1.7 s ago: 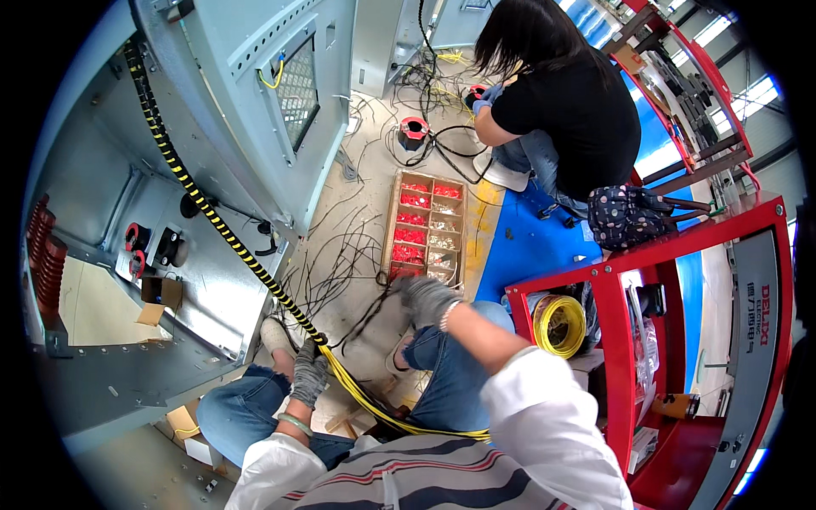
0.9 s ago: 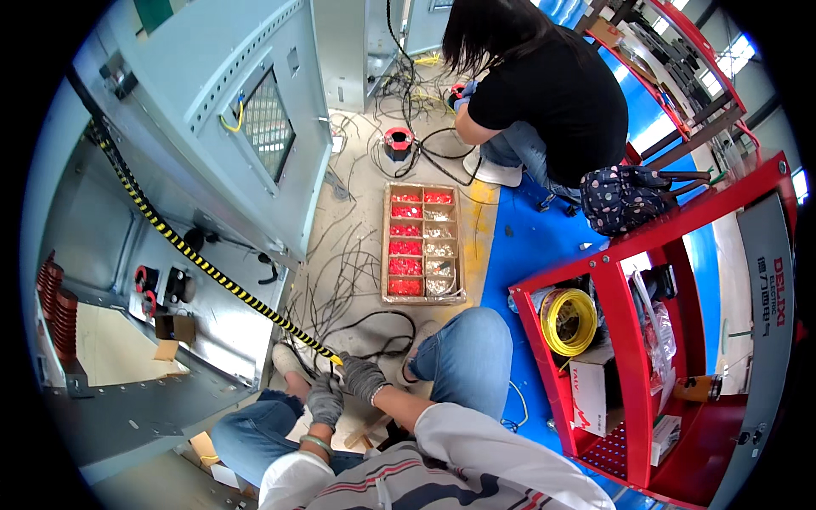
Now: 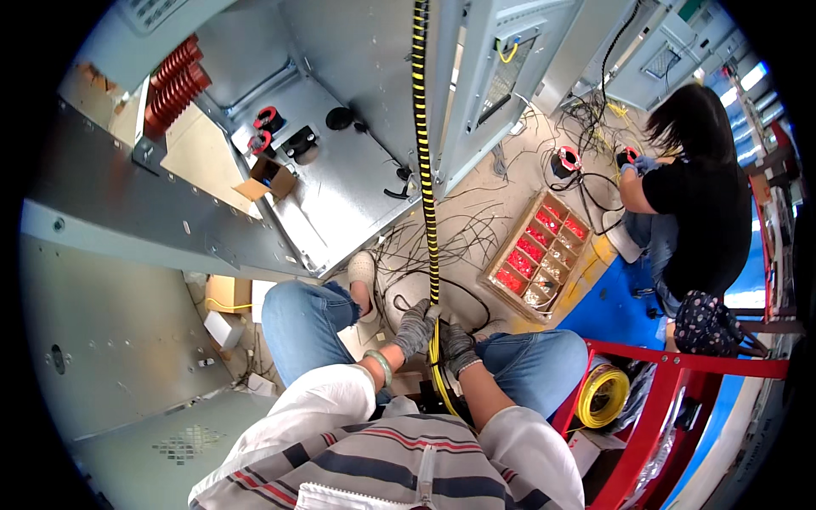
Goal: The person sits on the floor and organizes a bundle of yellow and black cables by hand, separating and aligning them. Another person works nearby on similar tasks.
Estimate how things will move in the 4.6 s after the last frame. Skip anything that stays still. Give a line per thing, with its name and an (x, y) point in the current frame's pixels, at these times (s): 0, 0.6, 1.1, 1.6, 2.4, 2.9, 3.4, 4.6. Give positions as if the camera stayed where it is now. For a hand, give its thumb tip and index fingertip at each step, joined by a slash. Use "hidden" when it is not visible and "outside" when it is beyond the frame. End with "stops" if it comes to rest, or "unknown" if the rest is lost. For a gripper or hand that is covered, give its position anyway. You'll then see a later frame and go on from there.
yellow and black cable bundle: (433, 280) (427, 271) (427, 279) (425, 299) (428, 297) (414, 288) (422, 298) (430, 296)
black spiral wrap strip: (459, 288) (611, 314) (517, 324) (488, 317) (486, 319) (479, 307) (471, 292) (473, 287)
left hand: (438, 309)/(433, 308) (432, 298)/(429, 297) (426, 313)/(423, 303) (413, 320)/(411, 313) (436, 310)/(431, 309) (424, 303)/(421, 305) (415, 322)/(421, 302) (439, 308)/(417, 314)

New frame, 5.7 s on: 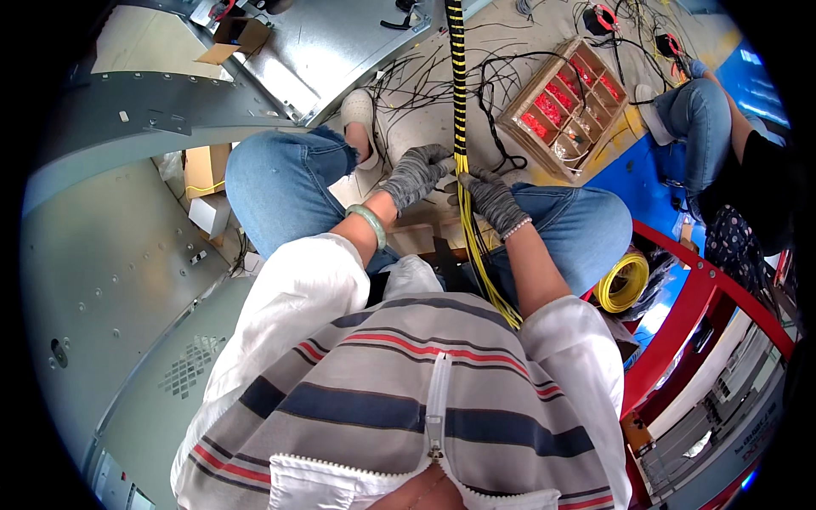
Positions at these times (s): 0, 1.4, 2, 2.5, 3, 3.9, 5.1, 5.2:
yellow and black cable bundle: (460, 147) (462, 147) (467, 146) (462, 145) (415, 119) (404, 115) (425, 124) (426, 126)
black spiral wrap strip: (495, 134) (494, 129) (489, 102) (492, 127) (721, 223) (547, 185) (623, 95) (620, 95)
left hand: (454, 164)/(450, 163) (459, 169)/(451, 164) (488, 220)/(480, 230) (454, 173)/(457, 170) (429, 141)/(426, 144) (414, 142)/(411, 135) (434, 163)/(439, 156) (433, 163)/(439, 155)
right hand: (460, 175)/(452, 176) (456, 190)/(461, 171) (458, 169)/(469, 160) (485, 170)/(482, 166) unknown

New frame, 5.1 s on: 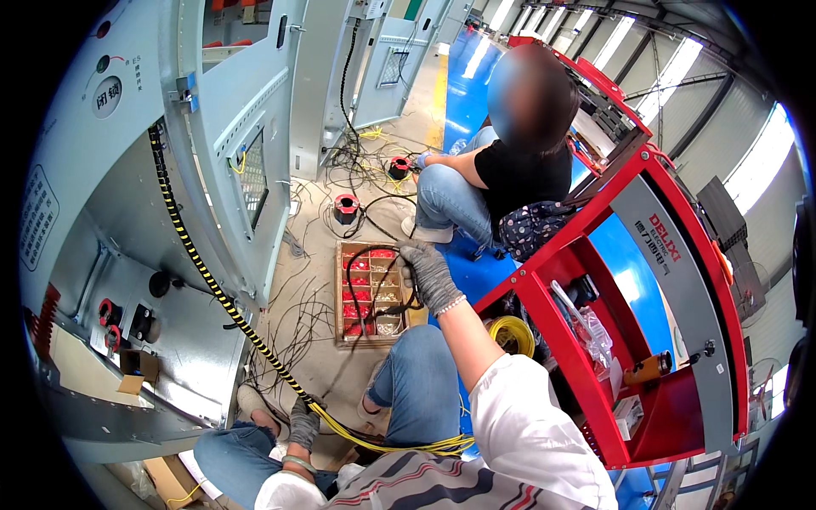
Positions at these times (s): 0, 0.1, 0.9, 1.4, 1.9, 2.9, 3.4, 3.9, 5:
yellow and black cable bundle: (293, 385) (295, 385) (299, 383) (312, 382) (323, 385) (287, 345) (250, 319) (228, 338) (227, 315)
black spiral wrap strip: (363, 274) (363, 276) (348, 368) (351, 368) (327, 375) (283, 365) stops
left hand: (318, 405)/(317, 399) (317, 405)/(316, 398) (316, 406)/(309, 395) (323, 409)/(318, 396) (334, 400)/(329, 400) (304, 347)/(300, 358) (259, 330)/(257, 336) (227, 353)/(224, 361) (234, 315)/(219, 316)
right hand: (399, 255)/(395, 253) (391, 254)/(387, 252) (330, 422)/(334, 414) (339, 428)/(336, 425) (349, 417)/(351, 408) (443, 328)/(440, 321) (443, 351)/(446, 353) (415, 330)/(415, 321) (384, 335)/(382, 329)

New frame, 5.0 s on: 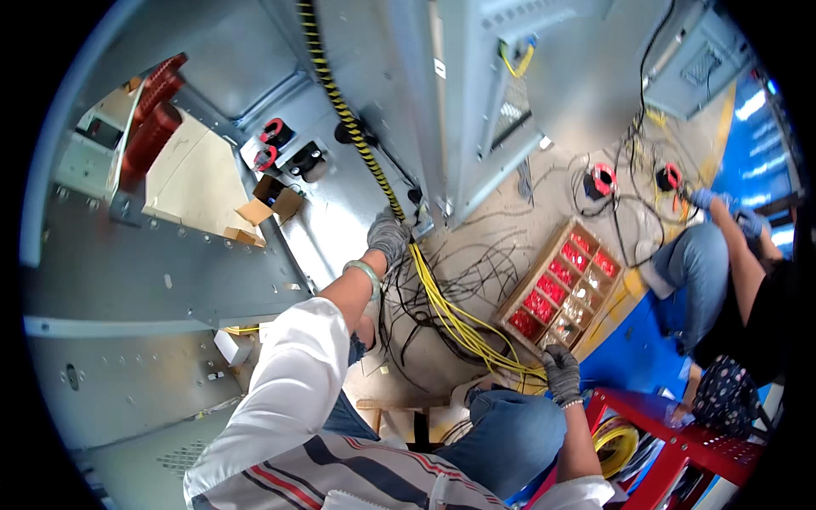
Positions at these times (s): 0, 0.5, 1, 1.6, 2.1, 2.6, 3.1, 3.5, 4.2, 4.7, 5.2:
yellow and black cable bundle: (398, 214) (382, 227) (385, 219) (407, 191) (397, 183) (368, 168) (365, 170) (402, 147) (402, 167) (400, 200) (421, 191)
left hand: (406, 220)/(388, 209) (369, 99)/(348, 65) (406, 137)/(395, 117) (409, 133)/(397, 123) (403, 120)/(397, 108) (396, 138)/(389, 119) (392, 177)/(381, 155) (406, 152)/(396, 138) (408, 170)/(402, 162) (403, 208)/(398, 201) (424, 194)/(421, 189)
right hand: (541, 357)/(544, 348) (504, 208)/(495, 160) (365, 11)/outside (384, 113)/(357, 60) (440, 167)/(413, 125) (365, 62)/(359, 42) (379, 83)/(366, 56) (453, 322)/(451, 294) (455, 327)/(455, 307) (464, 340)/(464, 322) (470, 364)/(469, 349)

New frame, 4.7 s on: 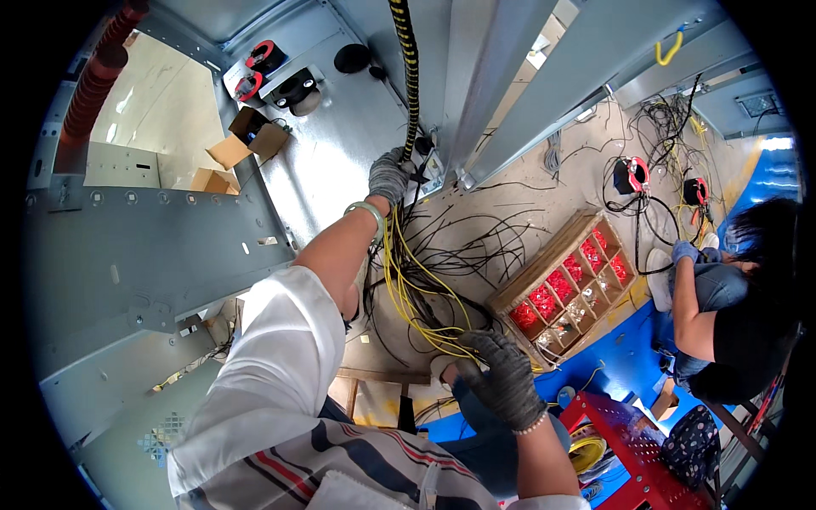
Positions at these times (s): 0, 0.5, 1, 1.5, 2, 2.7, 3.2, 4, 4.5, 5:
yellow and black cable bundle: (407, 153) (433, 145) (409, 181) (411, 199) (403, 207) (412, 211) (413, 210) (401, 195) (380, 206) (393, 231)
black spiral wrap strip: (433, 300) (433, 300) (433, 300) (433, 300) (433, 300) (433, 300) (429, 293) (461, 369) (526, 398) (537, 407)
left hand: (409, 163)/(403, 153) (437, 150)/(433, 143) (414, 182)/(411, 178) (418, 201)/(413, 204) (414, 214)/(413, 209) (402, 214)/(408, 210) (416, 219)/(415, 212) (410, 195)/(405, 191) (389, 207)/(388, 210) (429, 293)/(431, 267)
right hand: (468, 361)/(470, 340) (468, 386)/(469, 368) (426, 244)/(431, 231) (370, 290)/(374, 298) (380, 249)/(385, 242) (411, 236)/(420, 237) (420, 241)/(425, 232) (487, 411)/(454, 410) unknown

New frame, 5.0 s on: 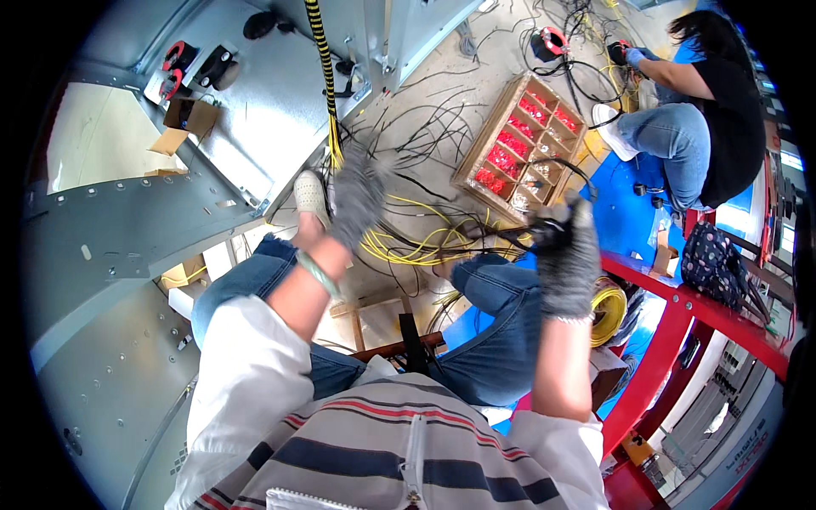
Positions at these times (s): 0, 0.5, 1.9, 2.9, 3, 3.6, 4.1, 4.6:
black spiral wrap strip: (535, 227) (527, 232) (507, 266) (329, 228) (326, 233) (426, 370) (557, 296) (581, 242)
left hand: (381, 152)/(377, 136) (475, 257)/(477, 235) (431, 322)/(430, 310) (182, 281)/(172, 272) (199, 283)/(187, 275) (295, 355)/(301, 363) (128, 273)/(125, 255) (389, 363)/(412, 332)
right hand: (588, 206)/(569, 195) (576, 209)/(560, 204) (578, 185)/(555, 184) (580, 189)/(566, 191) (569, 191)/(562, 191) (476, 302)/(487, 273) (717, 315)/(706, 307) (738, 199)/(764, 186)

